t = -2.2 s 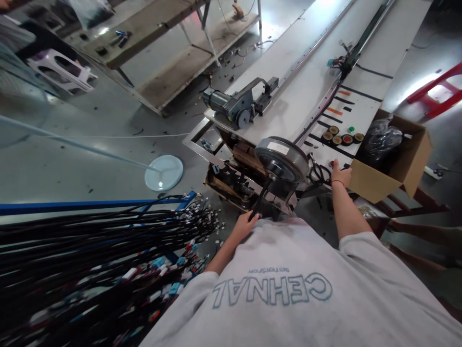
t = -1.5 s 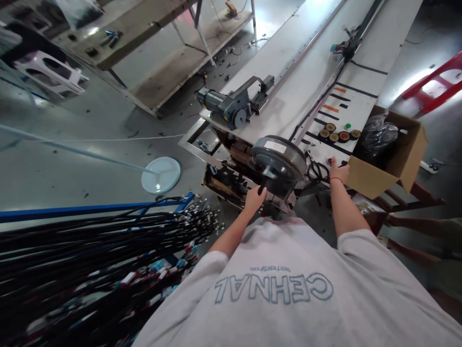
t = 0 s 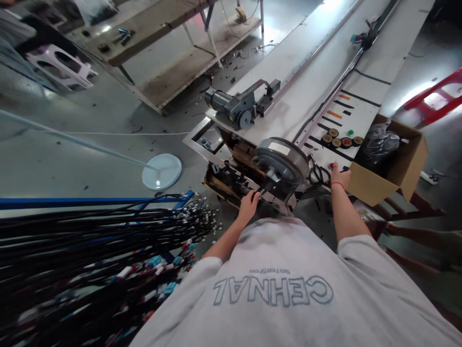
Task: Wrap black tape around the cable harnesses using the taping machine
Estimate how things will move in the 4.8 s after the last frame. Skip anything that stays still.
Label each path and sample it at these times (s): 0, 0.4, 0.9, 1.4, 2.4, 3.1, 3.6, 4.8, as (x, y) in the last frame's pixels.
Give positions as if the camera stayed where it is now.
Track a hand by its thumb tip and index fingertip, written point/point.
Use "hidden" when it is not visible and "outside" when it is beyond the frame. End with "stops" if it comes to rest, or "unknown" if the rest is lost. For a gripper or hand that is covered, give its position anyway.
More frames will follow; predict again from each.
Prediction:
black cable harness with connectors: (315, 116) (316, 114) (316, 112) (319, 107) (319, 104) (319, 102) (318, 103) (321, 99)
left hand: (259, 193)/(260, 197) (262, 192)/(265, 197) (258, 197)/(259, 201) (244, 213)/(245, 216) (262, 190)/(264, 196) (265, 184)/(266, 189) (267, 185)/(268, 192) (263, 185)/(265, 192)

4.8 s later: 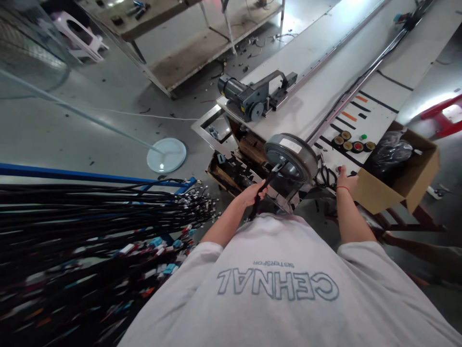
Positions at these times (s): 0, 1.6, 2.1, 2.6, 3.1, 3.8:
black cable harness with connectors: (339, 100) (341, 103) (347, 100) (349, 94) (349, 91) (350, 97)
black-handled scissors: (326, 174) (326, 174) (326, 174) (326, 174) (311, 180) (280, 191)
left hand: (268, 181)/(269, 189) (261, 201)/(261, 201) (267, 186)/(267, 186) (272, 174)/(276, 187) (286, 175)/(277, 177) (266, 164)/(260, 164)
right hand: (342, 167)/(350, 175) (342, 168)/(350, 176) (341, 168)/(350, 176) (317, 138)/(315, 138) (304, 143)/(299, 153) (273, 178)/(268, 202)

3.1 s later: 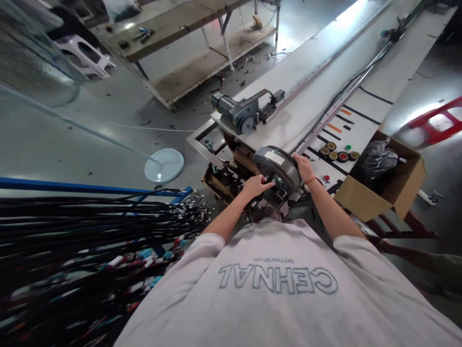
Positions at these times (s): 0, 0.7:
black-handled scissors: (298, 189) (265, 200)
left hand: (275, 184)/(266, 186) (255, 174)/(251, 174)
right hand: (291, 153)/(287, 163) (260, 187)/(255, 211)

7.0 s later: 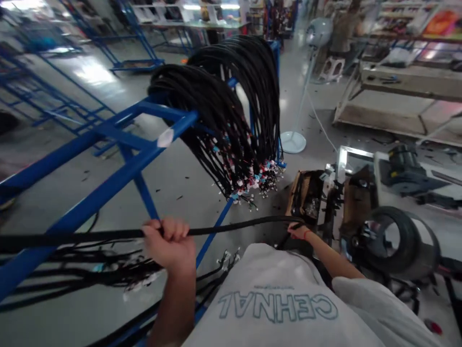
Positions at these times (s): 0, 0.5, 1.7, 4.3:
black cable harness with connectors: (170, 232) (248, 218) (347, 221) (388, 235)
left hand: (151, 221)/(162, 230) (300, 191)/(302, 201) (356, 226)/(347, 227) (372, 229)/(374, 232)
right hand: (285, 226)/(291, 228) (318, 207)/(306, 204) (377, 230)/(367, 224) (458, 258)/(451, 267)

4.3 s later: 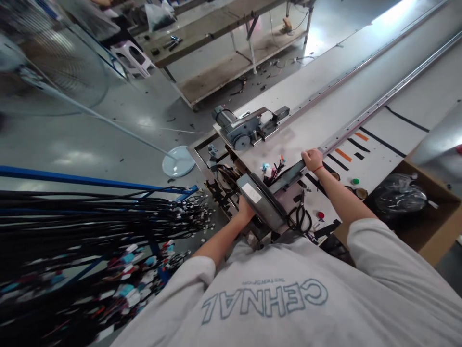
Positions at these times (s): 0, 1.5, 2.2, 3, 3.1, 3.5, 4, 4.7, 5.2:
black cable harness with connectors: (270, 180) (232, 229) (243, 217) (243, 212) (242, 213) (242, 214) (236, 224) (242, 219) (230, 232)
left hand: (259, 190)/(263, 188) (224, 241)/(223, 248) (244, 221)/(244, 224) (241, 218)/(241, 222) (241, 218)/(241, 222) (241, 218)/(241, 222) (231, 227)/(231, 234) (239, 219)/(240, 228) (213, 236)/(217, 252)
right hand: (303, 153)/(305, 162) (342, 184)/(357, 181) (326, 208)/(350, 217) stops

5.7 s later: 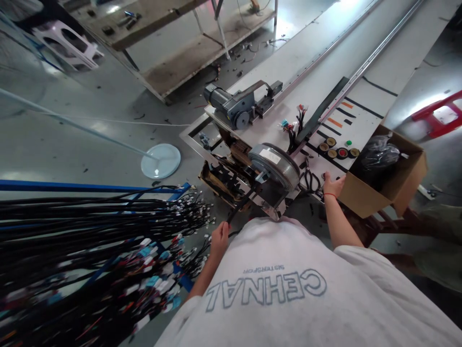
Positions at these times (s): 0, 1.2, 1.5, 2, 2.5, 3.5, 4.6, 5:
black cable harness with connectors: (240, 206) (253, 191) (248, 201) (246, 203) (255, 192) (294, 148) (288, 144) (290, 147)
black-handled scissors: (309, 179) (309, 179) (309, 179) (309, 179) (309, 179) hidden (265, 198) (318, 181)
left hand: (228, 223)/(230, 232) (258, 194)/(256, 198) (249, 206)/(247, 212) (245, 211)/(242, 220) (255, 197)/(255, 202) (260, 176)/(262, 182) (247, 166)/(240, 160) (256, 176)/(261, 179)
right hand: (326, 173)/(343, 175) (325, 172)/(344, 176) (325, 173)/(344, 176) (325, 173)/(344, 176) (325, 173)/(343, 175) (266, 131)/(268, 143) (261, 185)/(265, 205) (311, 187)/(316, 192)

